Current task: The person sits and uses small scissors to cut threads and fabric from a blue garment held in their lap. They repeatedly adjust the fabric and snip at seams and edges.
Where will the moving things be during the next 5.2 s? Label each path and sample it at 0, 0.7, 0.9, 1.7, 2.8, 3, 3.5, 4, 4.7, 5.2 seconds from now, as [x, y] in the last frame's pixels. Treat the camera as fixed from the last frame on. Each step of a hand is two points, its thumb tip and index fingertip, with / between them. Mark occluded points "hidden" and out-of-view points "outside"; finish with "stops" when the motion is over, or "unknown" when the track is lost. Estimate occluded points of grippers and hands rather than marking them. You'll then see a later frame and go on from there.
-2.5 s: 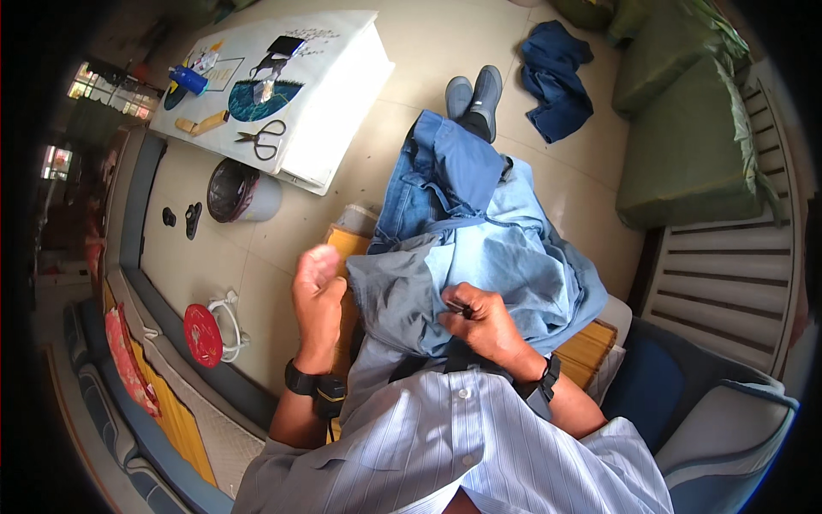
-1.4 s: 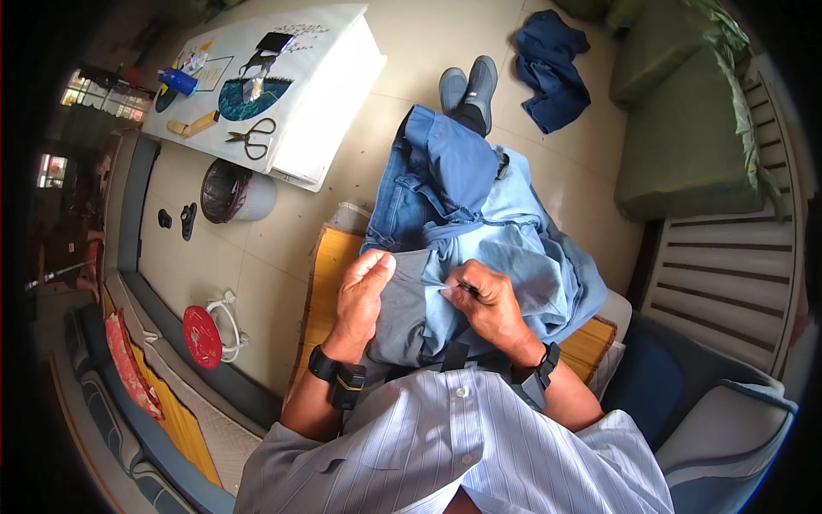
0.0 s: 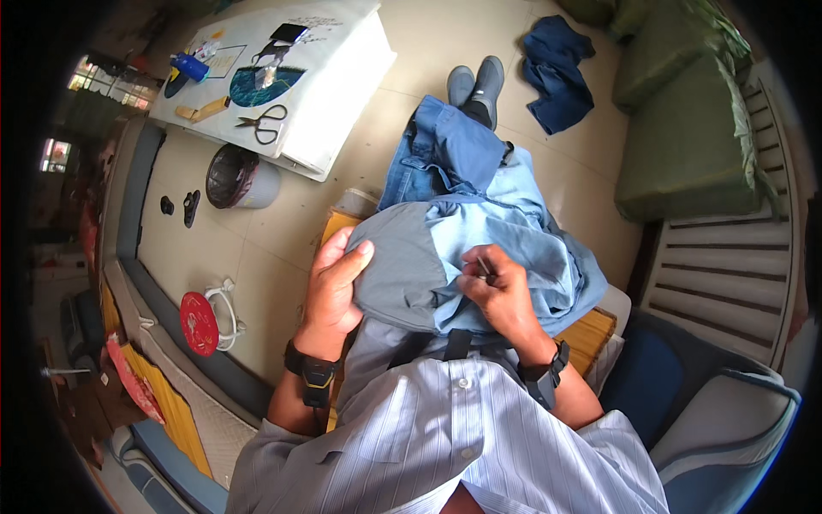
blue denim garment with grey pocket lining: [469, 231] [478, 220] [482, 220] [494, 216] [488, 225] stops
small black thread snips: [485, 269] [574, 269] [580, 276] [575, 284] [590, 299] [520, 270] [565, 261] [544, 291] [502, 331] [527, 296]
left hand: [370, 244]/[377, 227] [453, 276]/[453, 260] [459, 277]/[458, 277] [438, 243]/[453, 219] [463, 299]/[467, 290] [464, 300]/[467, 294] [460, 292]/[462, 288] [453, 310]/[460, 285] [471, 300]/[480, 274] [480, 261]/[485, 260]
right hand: [457, 288]/[465, 263] [547, 271]/[562, 274] [557, 272]/[568, 275] [548, 286]/[562, 294] [562, 290]/[569, 280] [508, 281]/[518, 259] [532, 268]/[541, 255] [529, 303]/[521, 285] [511, 338]/[488, 331] [541, 304]/[518, 287]

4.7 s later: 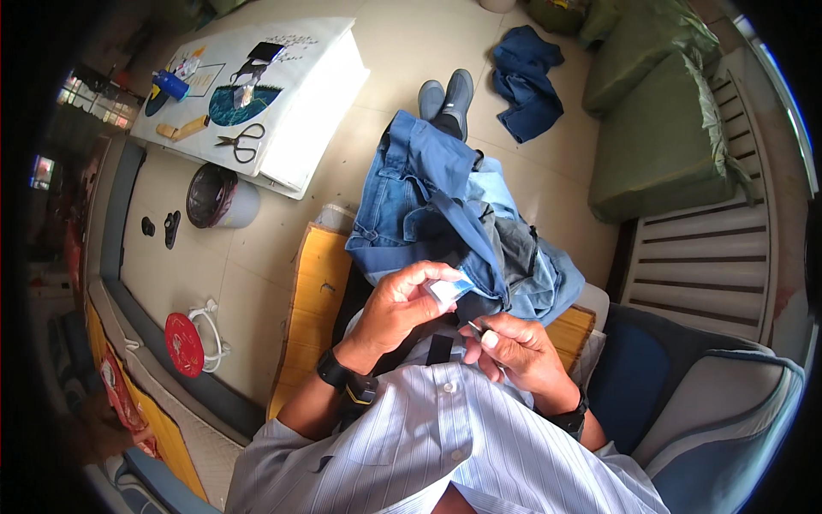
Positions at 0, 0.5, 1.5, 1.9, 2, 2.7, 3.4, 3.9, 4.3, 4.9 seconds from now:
small black thread snips: [479, 330] [500, 295] [491, 283] [489, 284] [489, 284] [488, 281] [486, 279] [512, 271] [509, 267] [504, 267]
left hand: [446, 303]/[454, 278] [453, 265]/[458, 264] [476, 274]/[477, 274] [476, 276]/[477, 276] [475, 276]/[477, 276] [479, 278]/[479, 280] [480, 286]/[481, 286] [473, 282]/[478, 274] [467, 275]/[470, 273] [469, 287]/[474, 273]
right hand: [487, 336]/[465, 332] [513, 301]/[491, 288] [498, 295]/[495, 281] [498, 292]/[494, 284] [498, 293]/[494, 283] [495, 293]/[493, 281] [493, 291]/[490, 280] [506, 275]/[506, 271] [491, 284]/[489, 284] [493, 287]/[488, 288]

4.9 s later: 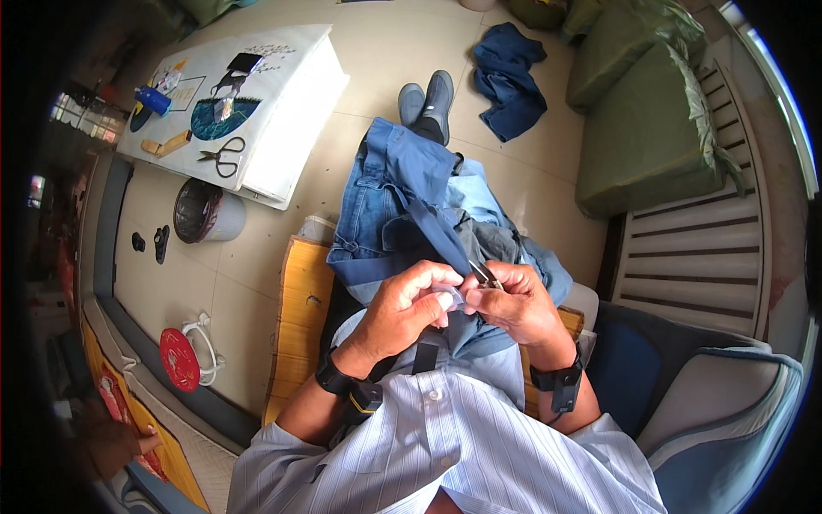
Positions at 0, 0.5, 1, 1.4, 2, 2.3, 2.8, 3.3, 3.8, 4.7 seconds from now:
small black thread snips: [484, 275] [475, 280] [470, 281] [470, 281] [466, 285] [463, 281] [449, 286] [452, 285] [450, 287] [453, 275]
left hand: [449, 297]/[454, 282] [443, 307]/[455, 272] [440, 307]/[455, 269] [440, 308]/[453, 271] [440, 310]/[454, 273] [426, 298]/[423, 278] [427, 315]/[423, 308] [417, 311]/[420, 311] [421, 308]/[420, 310] [416, 311]/[415, 302]
right hand: [473, 296]/[468, 297] [464, 304]/[463, 305] [460, 306]/[458, 304] [459, 306]/[459, 304] [455, 308]/[457, 307] [452, 304]/[453, 305] [438, 308]/[438, 308] [443, 307]/[447, 311] [438, 306]/[443, 311] [438, 293]/[436, 298]

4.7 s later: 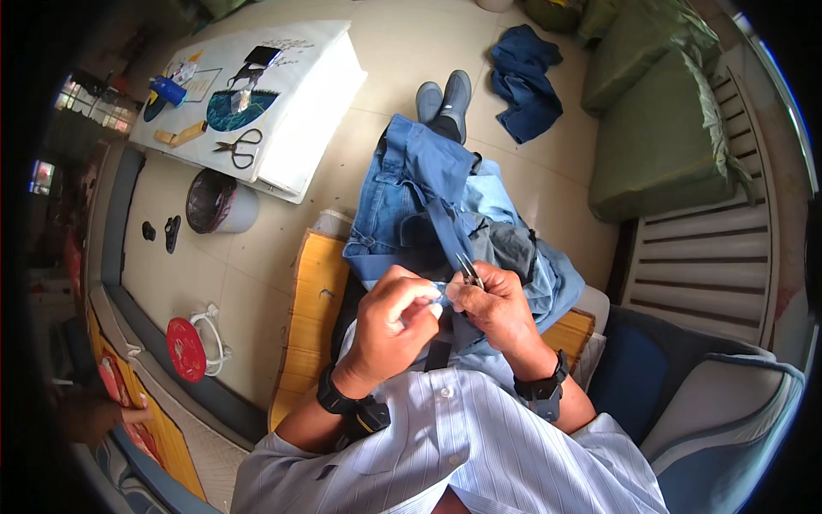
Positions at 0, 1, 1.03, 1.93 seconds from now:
small black thread snips: [470, 272] [485, 274] [482, 273] [462, 292]
left hand: [433, 307]/[432, 299] [415, 300]/[415, 304] [415, 299]/[416, 303] [388, 293]/[391, 292]
right hand: [455, 290]/[453, 296] [461, 286]/[469, 275] [460, 288]/[469, 273] [451, 307]/[462, 274]

